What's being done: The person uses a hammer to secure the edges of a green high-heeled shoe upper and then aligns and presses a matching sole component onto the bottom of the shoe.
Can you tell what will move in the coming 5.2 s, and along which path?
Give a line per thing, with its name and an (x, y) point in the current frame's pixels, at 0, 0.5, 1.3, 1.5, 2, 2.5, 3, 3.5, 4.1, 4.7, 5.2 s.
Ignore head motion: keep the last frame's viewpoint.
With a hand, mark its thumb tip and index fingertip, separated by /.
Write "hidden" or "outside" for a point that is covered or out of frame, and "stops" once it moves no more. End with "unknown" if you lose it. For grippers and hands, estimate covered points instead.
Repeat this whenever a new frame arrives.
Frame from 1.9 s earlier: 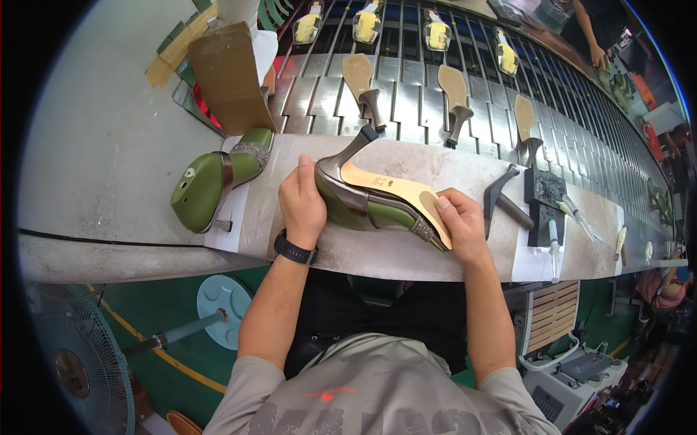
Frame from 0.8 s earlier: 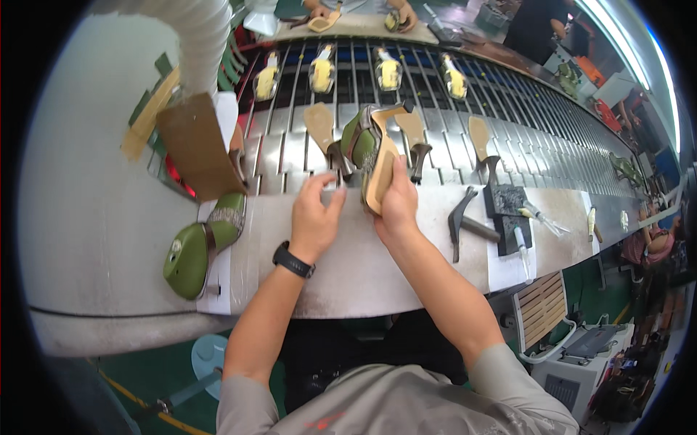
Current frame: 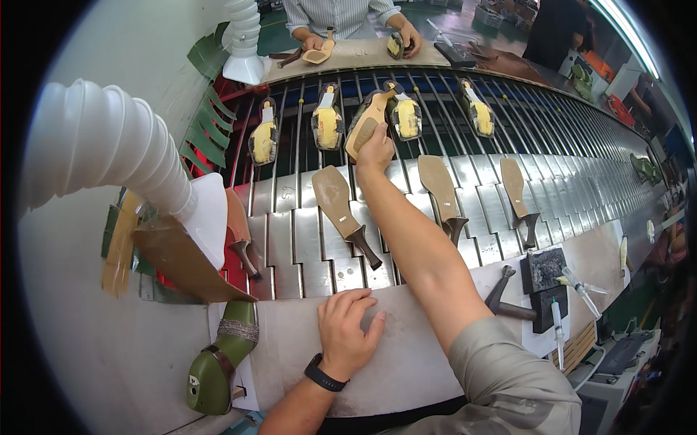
green high-heeled shoe with dark heel and tan sole: (367, 122) (368, 118) (362, 108) (361, 108) (360, 107) (358, 107) (357, 111) (355, 110) (353, 110) (299, 26) hidden
green high-heeled shoe with silver heel: (222, 359) (222, 359) (222, 359) (222, 359) (222, 359) (222, 359) (222, 359) (222, 359) (222, 359) (222, 359) (202, 344)
left hand: (379, 311)/(374, 300) (378, 313)/(373, 302) (371, 312)/(365, 301) (371, 312)/(364, 300) (367, 312)/(361, 301) (362, 314)/(357, 303) unknown
right hand: (385, 120)/(372, 133) (384, 119)/(373, 124) (378, 114)/(367, 114) (378, 115)/(368, 114) (380, 115)/(369, 114) (379, 115)/(369, 115) (379, 117)/(369, 116) (377, 119)/(369, 117) (374, 121)/(366, 119) (379, 247)/(380, 244) (404, 353)/(406, 352)

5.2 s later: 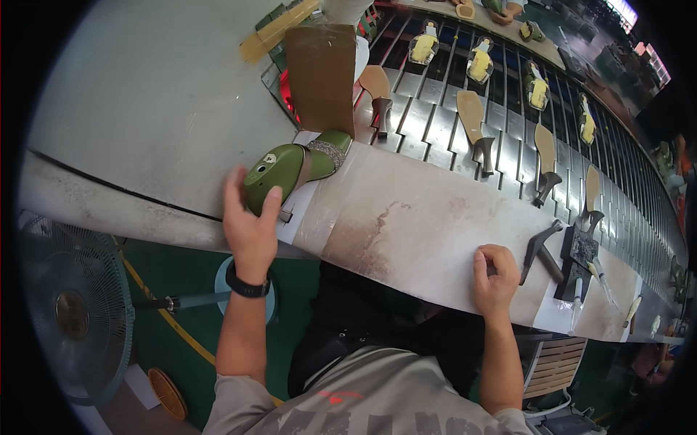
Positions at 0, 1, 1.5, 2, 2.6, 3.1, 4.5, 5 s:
green high-heeled shoe with silver heel: (292, 171) (414, 266) (407, 229) (422, 270) (419, 280) (422, 282) (415, 258) (410, 259)
dark cobbler's hammer: (540, 251) (540, 251) (540, 251) (531, 251) (487, 287) (492, 277) (517, 268) (512, 265)
left hand: (259, 185)/(224, 166) (376, 264)/(407, 269) (368, 220)/(397, 200) (442, 215)/(449, 200) (437, 224)/(446, 207) (438, 225)/(449, 209) (403, 241)/(394, 206) (383, 270)/(386, 244)
right hand: (480, 252)/(482, 251) (495, 255)/(485, 250) (433, 306)/(457, 267) (535, 263)/(538, 234) (467, 281)/(471, 257) (466, 266)/(464, 247) (515, 270)/(523, 252) (405, 298)/(435, 257)

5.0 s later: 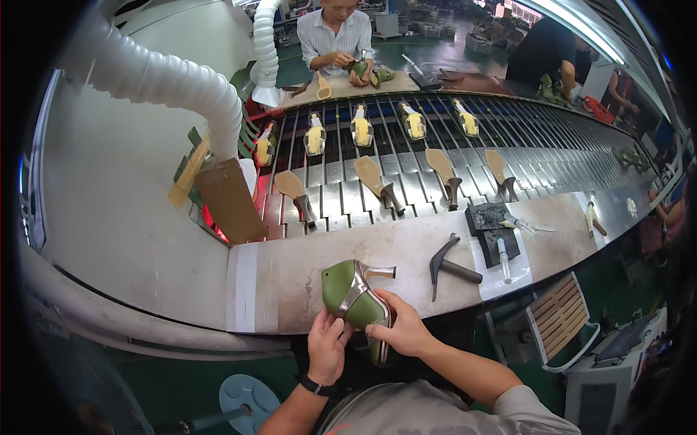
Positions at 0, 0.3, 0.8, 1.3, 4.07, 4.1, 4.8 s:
green high-heeled shoe with silver heel: (357, 301) (332, 293) (323, 188) (335, 186) stops
green lasted shoe upper with yellow underside: (466, 119) (466, 119) (466, 119) (466, 119) (367, 294) (362, 297) (313, 251)
tan sole with dark high heel: (499, 173) (499, 173) (499, 173) (499, 173) (384, 290) (379, 293) (360, 247)
left hand: (339, 317)/(335, 300) (328, 287)/(327, 273) (332, 179)/(317, 169) (380, 238)/(376, 221) (365, 302)/(355, 288) (356, 303)/(347, 287) (280, 232)/(293, 223)
right hand: (366, 329)/(374, 291) (387, 311)/(390, 284) (413, 270)/(416, 263) (414, 268)/(417, 263) (386, 278)/(366, 288) (380, 281)/(359, 293) (381, 249)/(367, 255)

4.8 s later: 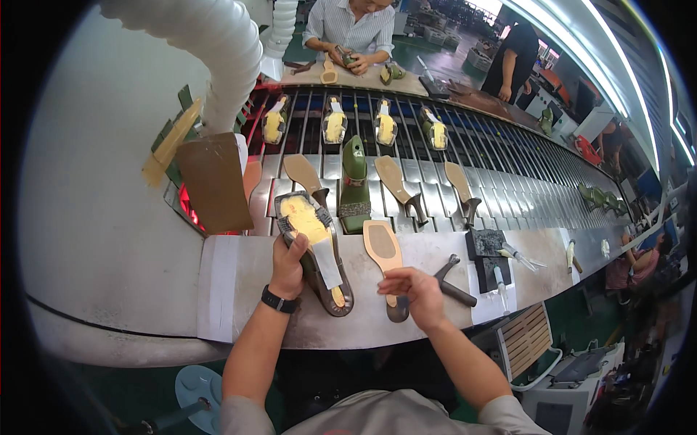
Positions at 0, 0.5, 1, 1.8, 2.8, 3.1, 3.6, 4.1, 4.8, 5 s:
green lasted shoe upper with yellow underside: (314, 250) (316, 250) (354, 275) (325, 305) (323, 299) (323, 298) (325, 299) (328, 295) (290, 271) (289, 270)
left hand: (301, 234)/(309, 221) (305, 233)/(319, 225) (363, 306)/(359, 261) (339, 322)/(331, 298) (321, 314)/(340, 272) (319, 314)/(339, 271) (319, 316)/(345, 278) (324, 315)/(339, 272) (264, 234)/(280, 224) (262, 231)/(281, 224)
right hand: (412, 267)/(391, 270) (394, 282)/(400, 300) (407, 288)/(410, 275) (365, 298)/(370, 297) (340, 299)/(344, 296) (341, 297)/(345, 297) (344, 299)/(343, 302) (339, 296)/(347, 303) (411, 268)/(414, 258) (411, 271)/(411, 262)

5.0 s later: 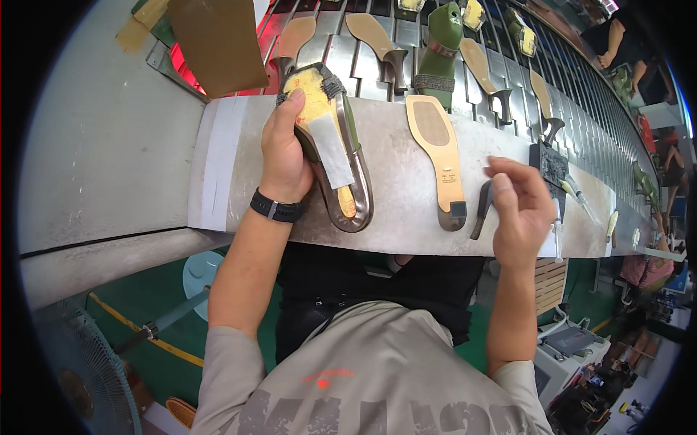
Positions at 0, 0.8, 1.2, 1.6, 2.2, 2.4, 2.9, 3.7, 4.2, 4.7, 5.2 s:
green lasted shoe upper with yellow underside: (328, 144) (348, 133) (359, 145) (366, 166) (351, 175) (343, 194) (338, 212) (352, 176) (362, 169) (340, 222) (324, 218)
tan sole with dark high heel: (439, 156) (430, 157) (429, 264) (428, 233) (395, 223) (397, 239) (397, 248) (425, 181) (429, 185) (355, 270) (314, 268)
left hand: (296, 90)/(324, 84) (333, 78)/(333, 76) (337, 121)/(335, 77) (373, 115)/(388, 82) (338, 123)/(391, 124) (311, 155)/(396, 135) (383, 257)/(405, 167) (353, 81)/(416, 77) (378, 144)/(417, 84) (308, 219)/(334, 202) (313, 218)/(283, 203)
right hand: (493, 178)/(493, 166) (443, 209)/(447, 205) (440, 270)/(429, 256) (436, 255)/(411, 238) (405, 234)/(375, 231) (407, 246)/(376, 245) (406, 259)/(375, 262) (444, 166)/(400, 183) (443, 174)/(407, 185) (361, 280)/(362, 286) (314, 289)/(344, 296)

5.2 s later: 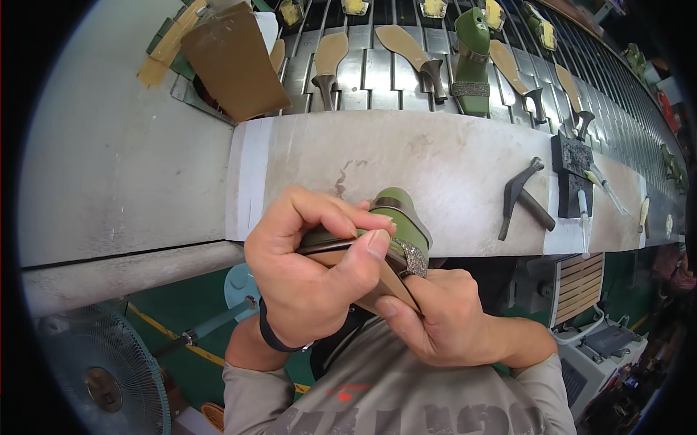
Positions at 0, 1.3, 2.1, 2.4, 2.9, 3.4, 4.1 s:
green lasted shoe upper with yellow underside: (387, 234) (403, 208) (396, 226) (386, 227) (383, 227) (400, 206) (403, 204)
tan sole with dark high heel: (376, 281) (420, 230) (417, 240) (404, 235) (400, 235) (423, 198) (425, 191)
left hand: (380, 236)/(350, 223) (405, 175)/(402, 151) (371, 159)/(412, 168) (340, 168)/(408, 176) (338, 172)/(405, 179) (407, 114)/(418, 128) (396, 107)/(422, 125)
right hand: (377, 300)/(405, 305) (412, 238)/(432, 142) (422, 231)/(422, 172) (426, 244)/(421, 218) (411, 235)/(407, 210) (419, 167)/(426, 142) (402, 166)/(419, 174)

